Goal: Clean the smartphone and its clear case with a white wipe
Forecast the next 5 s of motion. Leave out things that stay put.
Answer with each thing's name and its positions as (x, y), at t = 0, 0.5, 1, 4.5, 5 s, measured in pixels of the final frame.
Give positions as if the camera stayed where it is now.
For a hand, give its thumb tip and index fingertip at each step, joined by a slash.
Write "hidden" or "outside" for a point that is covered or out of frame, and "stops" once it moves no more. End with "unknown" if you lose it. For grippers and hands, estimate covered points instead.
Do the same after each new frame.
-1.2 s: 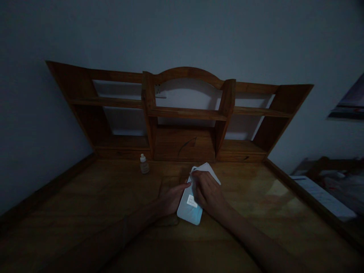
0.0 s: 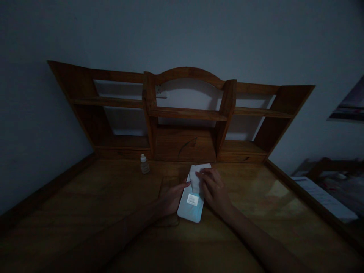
smartphone with pale blue back: (192, 195) (192, 195) (192, 195) hidden (184, 184)
white wipe: (199, 173) (194, 174) (191, 172) (195, 175) (199, 181)
right hand: (204, 183)/(196, 174) (200, 185)/(194, 173) (195, 186)/(191, 172) (192, 188)/(191, 170) (192, 196)/(181, 187)

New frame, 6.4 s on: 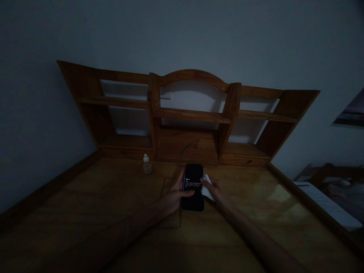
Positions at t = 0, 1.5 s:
left hand: (195, 193)/(191, 169) (186, 173)/(199, 179)
right hand: (202, 179)/(200, 185) (211, 173)/(207, 182)

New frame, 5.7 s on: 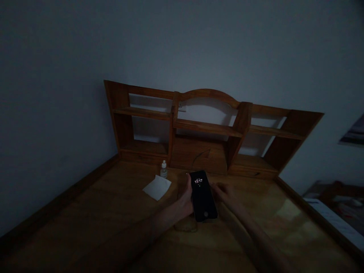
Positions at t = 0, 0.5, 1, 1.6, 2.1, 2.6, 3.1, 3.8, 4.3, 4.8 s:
smartphone with pale blue back: hidden (213, 186) (222, 191) (220, 191) (216, 198) (217, 200) (217, 200) (218, 200) (216, 199) (214, 201)
clear phone case: (185, 208) (185, 208) (186, 208) (200, 199) (206, 196) (206, 198) (208, 197) (208, 196) (212, 200) (214, 203)
right hand: (211, 183)/(210, 191) (217, 183)/(213, 184) (223, 185)/(220, 186) (225, 185)/(222, 185) (220, 192)/(219, 195) (222, 195)/(220, 198) unknown

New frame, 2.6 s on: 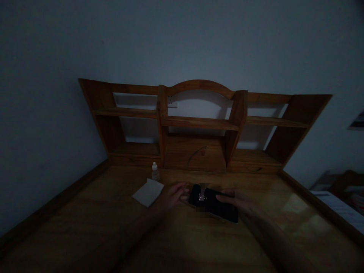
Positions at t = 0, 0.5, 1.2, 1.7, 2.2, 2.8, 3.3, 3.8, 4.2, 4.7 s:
smartphone with pale blue back: (213, 202) (214, 202) (214, 202) (212, 201) (210, 204) (208, 204) (206, 204) (202, 200) (202, 203) (202, 204)
clear phone case: (201, 201) (203, 200) (203, 199) (206, 204) (209, 207) (207, 207) (205, 206) (202, 202) (202, 205) (202, 206)
left hand: (185, 188)/(188, 184) (183, 184)/(186, 181) (183, 184)/(186, 180) (187, 185)/(189, 180) (191, 191)/(191, 183) (197, 198)/(190, 183) (195, 198)/(189, 182) (189, 192)/(187, 179) stops

